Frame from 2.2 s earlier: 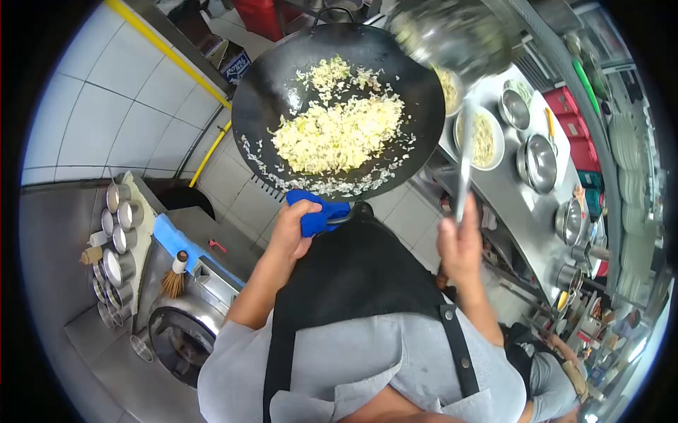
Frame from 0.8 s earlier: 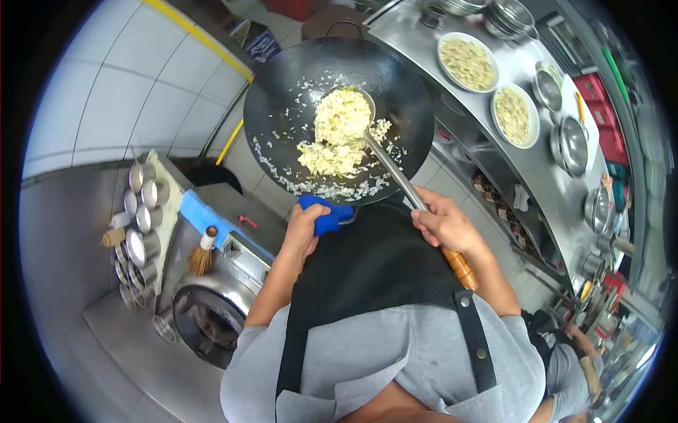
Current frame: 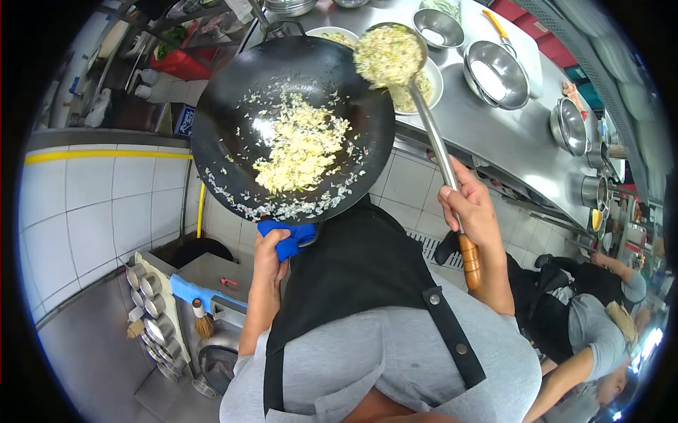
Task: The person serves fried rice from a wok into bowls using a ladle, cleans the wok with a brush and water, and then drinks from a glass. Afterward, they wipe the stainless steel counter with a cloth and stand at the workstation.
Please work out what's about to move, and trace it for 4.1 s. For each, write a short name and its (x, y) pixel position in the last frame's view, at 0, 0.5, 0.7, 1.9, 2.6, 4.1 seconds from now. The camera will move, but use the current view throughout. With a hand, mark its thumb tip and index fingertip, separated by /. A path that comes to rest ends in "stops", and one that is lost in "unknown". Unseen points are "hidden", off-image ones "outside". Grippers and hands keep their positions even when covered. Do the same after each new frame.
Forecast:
black wok: (292, 129) (285, 134) (282, 138) (238, 159) (201, 186) (240, 102)
steel ladle with wooden handle: (432, 135) (441, 119) (445, 117) (347, 117) (269, 157) (388, 76)
dark blue folded cloth: (288, 237) (298, 240) (298, 242) (273, 243) (252, 251) (289, 191)
left hand: (285, 231)/(286, 215) (294, 234)/(286, 219) (294, 236)/(286, 221) (263, 237)/(265, 216) (245, 248)/(247, 240) (285, 183)/(283, 181)
right hand: (442, 191)/(438, 155) (442, 166)/(452, 140) (448, 164)/(457, 139) (379, 198)/(376, 156) (300, 203)/(295, 167) (409, 122)/(408, 91)

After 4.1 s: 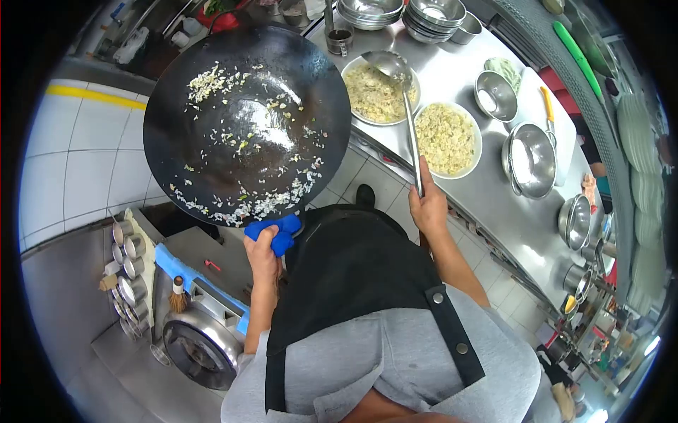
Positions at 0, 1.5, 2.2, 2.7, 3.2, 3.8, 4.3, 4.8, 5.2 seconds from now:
black wok: (247, 125) (267, 85) (260, 77) (256, 81) (259, 79) (258, 74) (253, 77) stops
steel ladle with wooden handle: (411, 132) (390, 92) (334, 37) (425, 105) (370, 64) (329, 54) (431, 101) (428, 94) (456, 106)
dark blue folded cloth: (275, 233) (312, 178) (322, 165) (319, 159) (322, 163) (319, 158) (313, 150) (312, 156) (298, 158)
left hand: (273, 225)/(273, 220) (307, 170)/(311, 171) (319, 157)/(322, 155) (314, 151)/(322, 149) (318, 152)/(326, 153) (314, 146)/(323, 144) (307, 142)/(314, 139) (307, 148)/(313, 148) (293, 151)/(297, 151)
right hand: (415, 187)/(426, 156) (448, 133)/(432, 106) (396, 79)/(384, 50) (477, 148)/(464, 122) (419, 107)/(407, 79) (380, 95)/(366, 67) (480, 153)/(471, 126) (480, 145)/(470, 117) (486, 170)/(483, 139)

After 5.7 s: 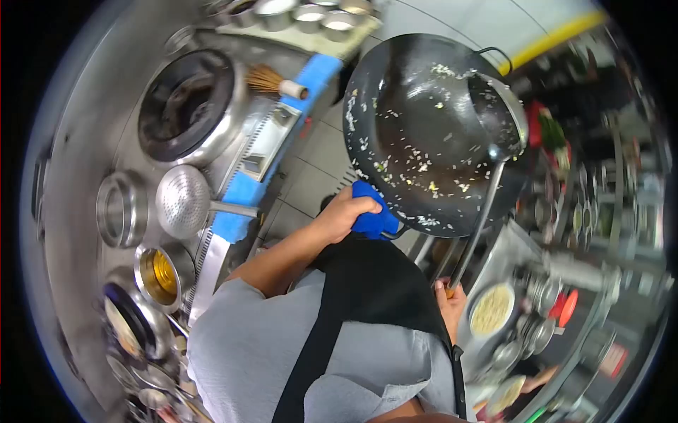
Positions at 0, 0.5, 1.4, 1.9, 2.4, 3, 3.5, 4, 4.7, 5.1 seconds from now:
black wok: (434, 135) (333, 121) (312, 135) (317, 134) (311, 131) stops
steel ladle with wooden handle: (489, 196) (464, 136) outside outside outside (212, 333) (289, 375) (457, 274) (459, 185) (430, 156)
dark blue folded cloth: (374, 211) (413, 230) (420, 207) (421, 211) (401, 283) (375, 340) (391, 301) (387, 269) stops
left hand: (377, 205)/(384, 198) (410, 228)/(401, 211) (417, 207)/(405, 194) (415, 213)/(405, 199) (400, 285)/(388, 274) (375, 341)/(364, 335) (401, 299)/(380, 299) (395, 265)/(373, 268) (425, 259)/(417, 272) (419, 171)/(406, 169)
right hand: (438, 280)/(439, 281) (516, 207)/(511, 196) outside outside outside (249, 318)/(246, 311) (309, 362)/(308, 358) (478, 271)/(469, 266) (504, 191)/(493, 175) (494, 179)/(480, 160)

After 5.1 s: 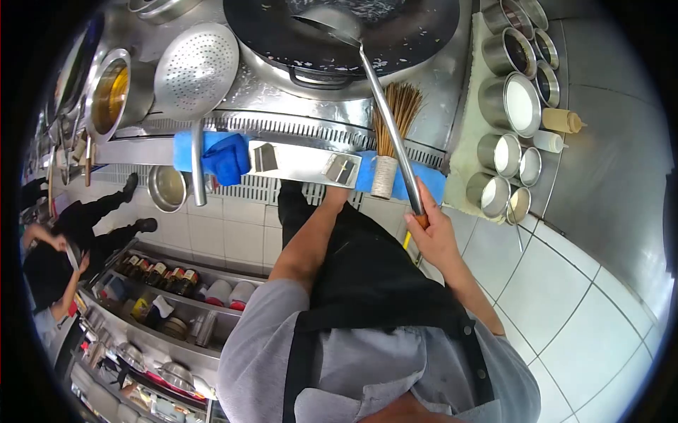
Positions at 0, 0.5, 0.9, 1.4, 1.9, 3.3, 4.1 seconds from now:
steel ladle with wooden handle: (381, 104) (391, 109) (386, 98) (382, 73) outside (303, 76) (212, 71)
bamboo wok brush: (392, 133) (392, 133) (392, 133) (392, 133) (392, 133) (392, 133) (313, 0)
left hand: (354, 172)/(349, 160) (336, 157)/(338, 156) (343, 208)/(339, 206) (335, 134)/(330, 128) (201, 162)/(179, 143) (268, 128)/(302, 123) (174, 136)/(218, 124)
right hand: (410, 217)/(419, 178) (406, 223)/(415, 188) (401, 215)/(407, 188) (393, 194)/(401, 159) outside (349, 176)/(364, 142) (349, 37)/(345, 9)

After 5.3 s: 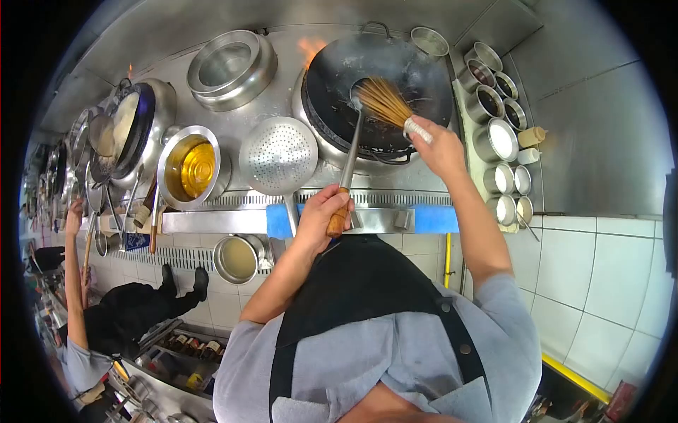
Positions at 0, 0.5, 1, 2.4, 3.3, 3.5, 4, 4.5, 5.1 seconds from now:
steel ladle with wooden handle: (353, 150) (357, 149) (365, 133) (469, 193) (451, 183) stops
dark blue folded cloth: (325, 225) (325, 225) (325, 225) (325, 225) (328, 221) (330, 221) (333, 210) (338, 211) (342, 211)
bamboo wok brush: (391, 108) (404, 114) (482, 60) (477, 137) (375, 69) (354, 102) (352, 104) (385, 88) (350, 100)
left hand: (345, 193)/(350, 190) (337, 186)/(344, 183) (331, 193)/(324, 176) (445, 232)/(444, 222) (326, 227)/(312, 210) (329, 224)/(321, 215) (329, 209)/(333, 189) (338, 209)/(337, 194) (341, 212)/(339, 200)
right hand: (413, 135)/(414, 118) (421, 137)/(424, 123) (475, 88)/(503, 69) (497, 186)/(502, 164) (382, 93)/(390, 75) (379, 127)/(375, 106) (378, 125)/(375, 106) (402, 108)/(402, 90) (379, 120)/(374, 99)

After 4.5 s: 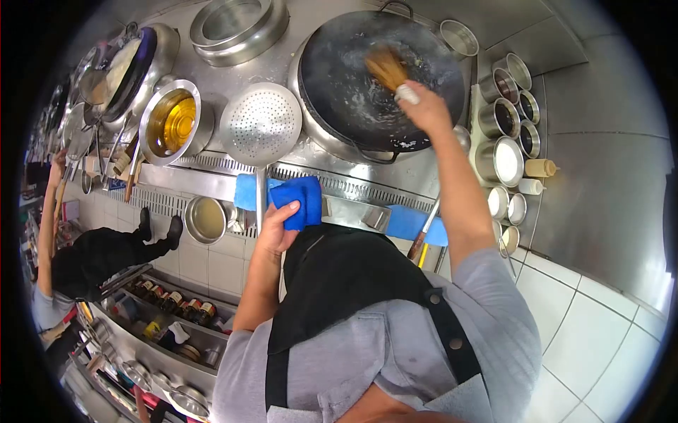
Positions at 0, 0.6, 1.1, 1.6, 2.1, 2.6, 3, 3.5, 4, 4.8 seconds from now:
dark blue folded cloth: (298, 202) (303, 203) (305, 205) (303, 202) (313, 187) (297, 189) (295, 205) (310, 192) (350, 170) (372, 152)
bamboo wok brush: (391, 74) (346, 79) (360, 116) (388, 95) (366, 121) (407, 88) (401, 86) (403, 93) (419, 92) (453, 160)
left hand: (296, 201)/(303, 182) (300, 204)/(304, 189) (303, 203)/(308, 192) (306, 202)/(305, 184) (314, 184)/(317, 175) (297, 184)/(301, 175) (297, 202)/(298, 190) (311, 189)/(315, 182) (336, 151)/(355, 160) (379, 144)/(379, 149)
right hand: (403, 101)/(409, 81) (370, 109)/(372, 84) (393, 154)/(385, 125) (413, 130)/(409, 104) (394, 163)/(387, 133) (422, 116)/(422, 92) (419, 114)/(421, 91) (419, 125)/(419, 100) (435, 122)/(434, 98) (442, 214)/(465, 194)

